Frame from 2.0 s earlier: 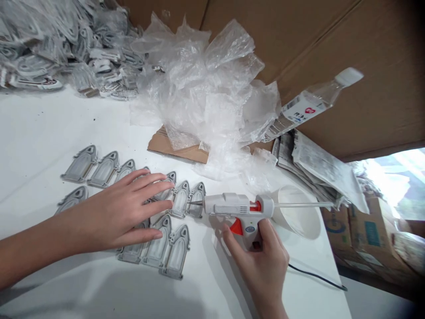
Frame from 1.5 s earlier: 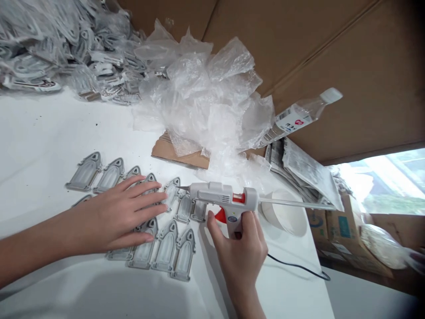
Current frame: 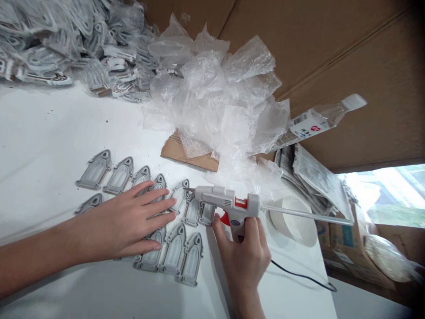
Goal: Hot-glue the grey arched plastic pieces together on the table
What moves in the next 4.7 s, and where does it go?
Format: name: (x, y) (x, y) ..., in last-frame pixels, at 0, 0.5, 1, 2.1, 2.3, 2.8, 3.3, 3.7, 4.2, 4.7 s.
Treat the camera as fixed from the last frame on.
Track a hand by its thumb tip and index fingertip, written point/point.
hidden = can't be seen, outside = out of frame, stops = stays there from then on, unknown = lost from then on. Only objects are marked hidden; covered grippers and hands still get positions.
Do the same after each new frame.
white hot glue gun with red trigger: (230, 205) (232, 205) (237, 207) (226, 212) (226, 212) (225, 212) (228, 212) (228, 214) (231, 215) (246, 209)
left hand: (163, 243)/(175, 216) (162, 243)/(174, 217) (160, 238)/(173, 215) (162, 234)/(170, 210) (162, 234)/(170, 210) (162, 234)/(170, 210) (162, 234)/(171, 211) (160, 233)/(170, 212) (160, 232)/(170, 211) (155, 204)/(158, 193)
right hand: (222, 213)/(235, 227) (221, 213)/(236, 227) (223, 216)/(243, 239) (218, 223)/(236, 242) (220, 222)/(237, 244) (217, 223)/(237, 244) (218, 224)/(240, 245) (219, 226)/(240, 245) (219, 227)/(242, 247) (227, 223)/(251, 242)

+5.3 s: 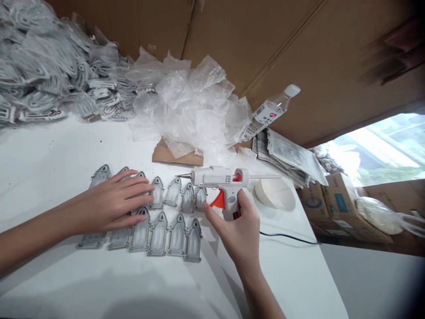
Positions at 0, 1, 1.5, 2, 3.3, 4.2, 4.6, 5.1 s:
white hot glue gun with red trigger: (226, 182) (205, 186) (204, 185) (205, 184) (201, 185) (206, 185) (204, 184) (200, 186)
left hand: (144, 211)/(155, 202) (143, 229)/(154, 207) (141, 222)/(153, 205) (141, 220)/(155, 204) (141, 228)/(150, 213) stops
right hand: (207, 202)/(229, 209) (200, 200)/(213, 212) (198, 200)/(211, 210) (199, 200)/(212, 209) (198, 198)/(206, 207) (198, 199)/(216, 213) (195, 198)/(213, 211) (194, 200)/(210, 211)

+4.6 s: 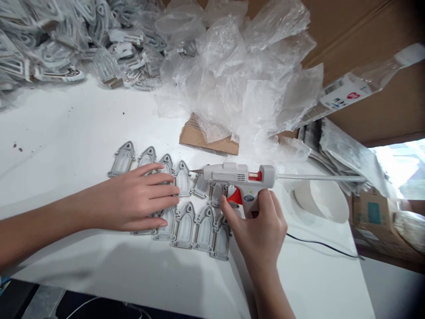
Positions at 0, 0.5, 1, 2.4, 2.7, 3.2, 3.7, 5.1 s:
white hot glue gun with red trigger: (244, 180) (237, 181) (243, 179) (237, 188) (237, 188) (241, 188) (241, 190) (217, 167)
left hand: (166, 218)/(176, 204) (166, 218)/(176, 204) (166, 218)/(177, 202) (165, 211)/(175, 198) (165, 210)/(176, 196) (165, 214)/(176, 196) (166, 214)/(176, 196) (144, 213)/(163, 191)
right hand: (229, 194)/(255, 215) (227, 196)/(251, 214) (228, 194)/(255, 215) (234, 206)/(254, 218) (231, 205)/(255, 218) (235, 206)/(261, 220) (236, 208)/(263, 221) (218, 183)/(224, 186)

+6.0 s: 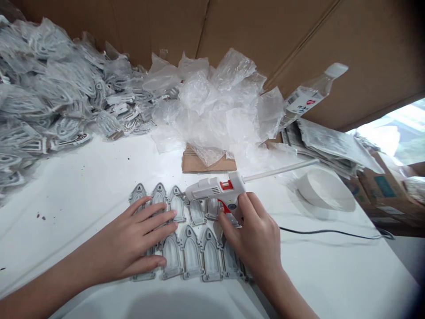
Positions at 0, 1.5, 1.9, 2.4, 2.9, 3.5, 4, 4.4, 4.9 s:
white hot glue gun with red trigger: (220, 191) (224, 191) (232, 189) (222, 188) (222, 187) (225, 187) (215, 189) (219, 187) (214, 187)
right hand: (231, 208)/(233, 211) (230, 203)/(240, 213) (233, 203)/(250, 216) (223, 200)/(236, 211) (221, 202)/(237, 214) (223, 202)/(238, 211) (215, 202)/(227, 207) (219, 201)/(229, 205) (211, 199)/(223, 201)

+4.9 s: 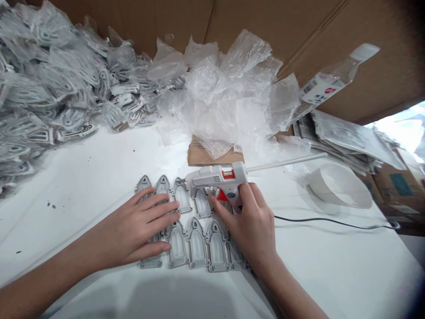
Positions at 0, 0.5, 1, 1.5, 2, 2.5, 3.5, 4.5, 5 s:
white hot glue gun with red trigger: (221, 180) (243, 183) (232, 191) (230, 191) (231, 191) (231, 191) (236, 191) (237, 191) (243, 185)
left hand: (168, 241)/(180, 216) (166, 238)/(177, 214) (167, 237)/(178, 214) (167, 238)/(178, 214) (168, 237)/(178, 213) (167, 239)/(178, 214) (166, 239)/(177, 214) (166, 238)/(178, 214) (161, 221)/(169, 201)
right hand: (219, 192)/(231, 195) (241, 198)/(262, 208) (240, 206)/(255, 214) (241, 206)/(255, 213) (236, 205)/(254, 214) (230, 203)/(254, 213) (238, 204)/(261, 215) (238, 204)/(262, 215) (236, 203)/(262, 212)

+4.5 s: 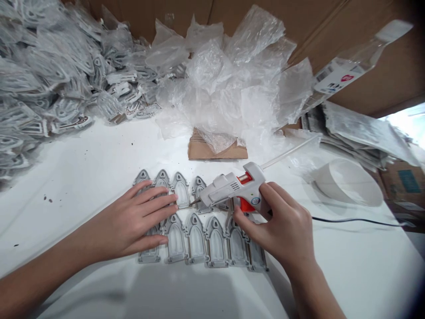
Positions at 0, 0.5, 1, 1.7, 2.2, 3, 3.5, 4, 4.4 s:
white hot glue gun with red trigger: (239, 187) (246, 181) (244, 178) (224, 176) (221, 176) (217, 177) stops
left hand: (165, 234)/(177, 210) (160, 217)/(168, 196) (157, 212)/(161, 198) (160, 219)/(164, 204) (162, 222)/(166, 210) stops
right hand: (240, 200)/(266, 212) (238, 199)/(266, 209) (227, 203)/(258, 208) (217, 197)/(242, 207) (214, 197)/(237, 205) (212, 196)/(231, 204) stops

